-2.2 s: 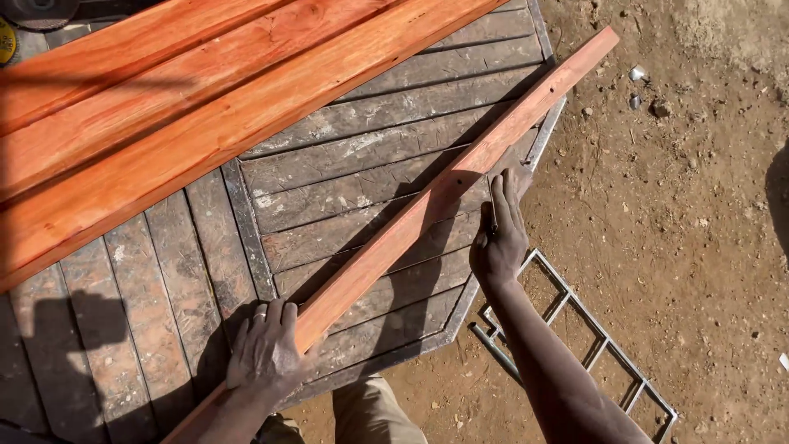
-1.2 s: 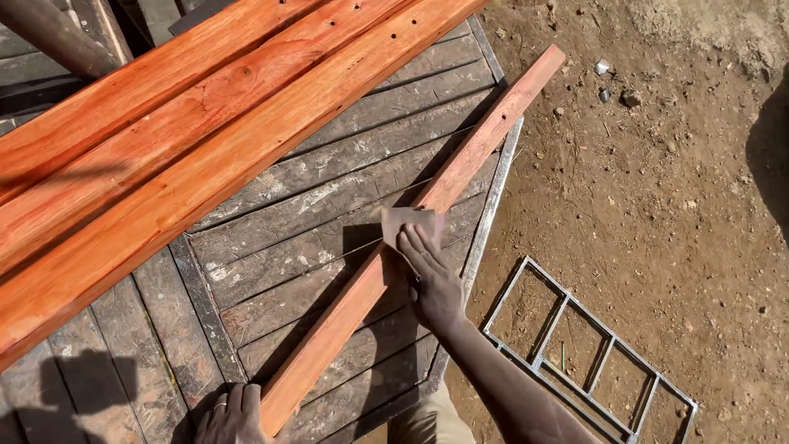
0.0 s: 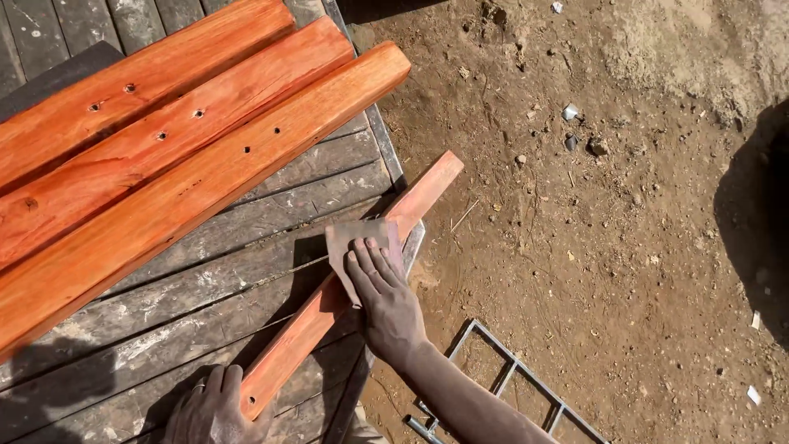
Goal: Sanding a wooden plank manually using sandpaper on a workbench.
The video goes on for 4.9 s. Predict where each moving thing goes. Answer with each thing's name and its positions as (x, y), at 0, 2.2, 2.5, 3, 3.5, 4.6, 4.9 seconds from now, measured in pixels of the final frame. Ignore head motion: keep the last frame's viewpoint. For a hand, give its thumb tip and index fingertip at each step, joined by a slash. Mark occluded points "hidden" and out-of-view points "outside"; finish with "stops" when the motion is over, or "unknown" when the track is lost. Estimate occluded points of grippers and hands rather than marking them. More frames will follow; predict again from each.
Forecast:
pale pinkish wooden plank: (327, 308) (344, 295) (319, 318) (297, 316) (280, 308) (301, 256) (242, 329)
brown sandpaper sheet: (362, 253) (517, 75) (333, 255) (329, 242) (400, 130) (245, 296) (373, 132)
left hand: (272, 405)/(236, 373) (244, 394)/(241, 386) (266, 398)/(243, 382) (278, 405)/(225, 352) (251, 374)/(226, 320) (251, 365)/(199, 331) (251, 362)/(196, 324)
right hand: (342, 304)/(348, 254) (542, 80)/(524, 96) (355, 295)/(324, 258) (333, 297)/(316, 253) (396, 180)/(392, 136) (265, 350)/(235, 308) (392, 169)/(365, 138)

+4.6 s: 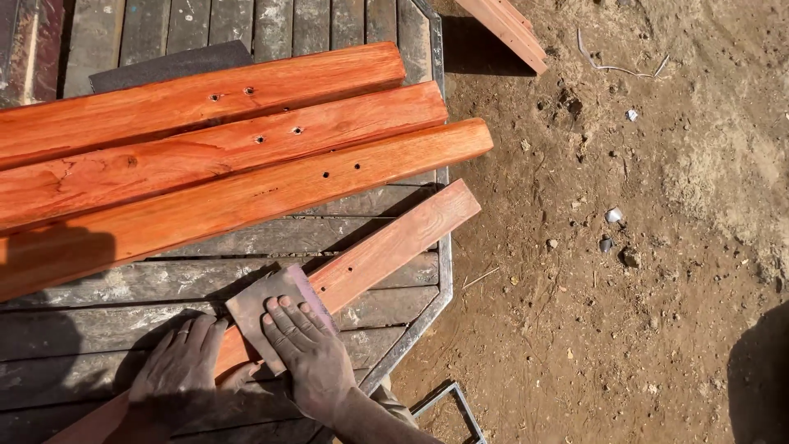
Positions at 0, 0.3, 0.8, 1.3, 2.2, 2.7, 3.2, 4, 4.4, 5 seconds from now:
pale pinkish wooden plank: (333, 284) (261, 338) (240, 349) (175, 396) (182, 392) (162, 403) (150, 414) (184, 384) (229, 358) (219, 361)
brown sandpaper sheet: (277, 311) (441, 202) (306, 309) (342, 261) (360, 255) (315, 283) (231, 337) (295, 285) (249, 322) (448, 221)
left hand: (254, 372)/(221, 322) (258, 372)/(225, 319) (247, 360)/(223, 324) (147, 377)/(114, 372) (136, 367)/(123, 394) (122, 367)/(115, 393) (104, 378)/(115, 388) (104, 387)/(106, 402) (123, 380)/(124, 398) (206, 407)/(164, 353)
right hand: (276, 369)/(265, 320) (446, 239)/(432, 205) (300, 291)/(307, 271) (329, 266)/(331, 254) (350, 263)/(327, 245) (305, 276)/(318, 267) (217, 333)/(232, 322) (277, 277)/(293, 240) (242, 316)/(240, 273) (457, 203)/(498, 210)

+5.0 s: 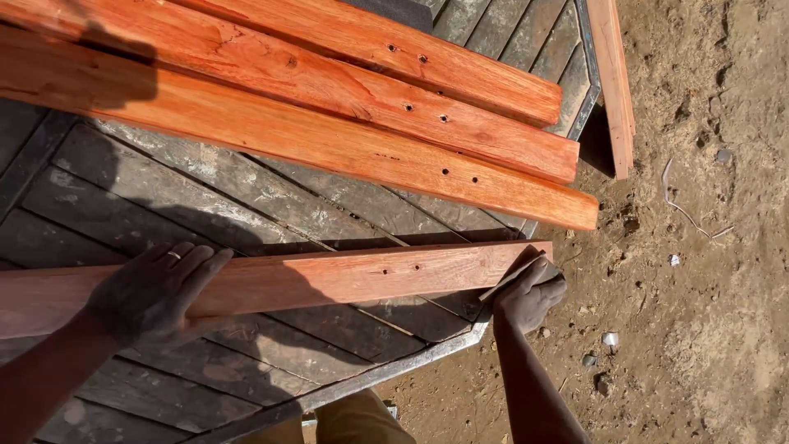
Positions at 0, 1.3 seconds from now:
pale pinkish wooden plank: (265, 284) (86, 349)
brown sandpaper sheet: (518, 271) (389, 371)
left hand: (231, 319)/(226, 250) outside
right hand: (544, 263)/(568, 287) (371, 372)/(379, 332)

